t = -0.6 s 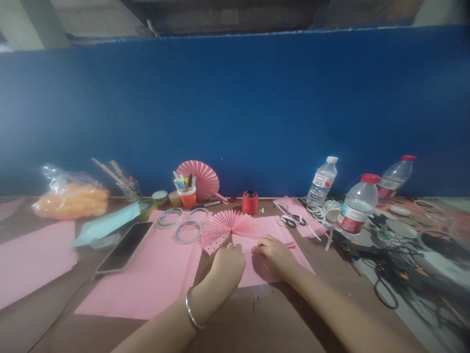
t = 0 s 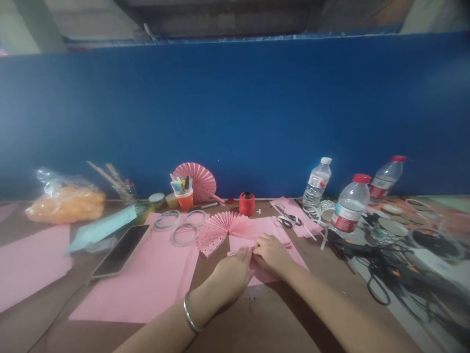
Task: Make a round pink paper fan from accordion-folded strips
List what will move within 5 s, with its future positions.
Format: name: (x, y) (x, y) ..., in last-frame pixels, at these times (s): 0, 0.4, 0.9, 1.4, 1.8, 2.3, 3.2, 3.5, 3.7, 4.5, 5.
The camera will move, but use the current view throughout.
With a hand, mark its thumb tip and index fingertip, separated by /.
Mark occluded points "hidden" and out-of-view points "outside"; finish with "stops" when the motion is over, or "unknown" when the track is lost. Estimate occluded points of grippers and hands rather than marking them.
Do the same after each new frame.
accordion-folded pink paper strip: (254, 251) (260, 249) (258, 248) (239, 255) (236, 252) (239, 258) (238, 258) (237, 261) (239, 260) (238, 252) (241, 255)
left hand: (250, 270)/(252, 249) (251, 275)/(252, 251) (245, 254)/(247, 255) (247, 246)/(250, 252) (240, 236)/(242, 247) (245, 245)/(241, 254) (244, 245)/(241, 255) (246, 250)/(243, 259) (246, 249)/(246, 255) (245, 240)/(246, 242) (248, 241)/(250, 241)
right hand: (252, 254)/(256, 259) (276, 248)/(278, 254) (278, 248)/(277, 247) (260, 228)/(256, 219) (251, 233)/(250, 232) (249, 235)/(246, 233) (251, 232)/(245, 230) (254, 228)/(254, 231) (257, 226)/(257, 227) (247, 235)/(246, 233) (247, 234)/(249, 235)

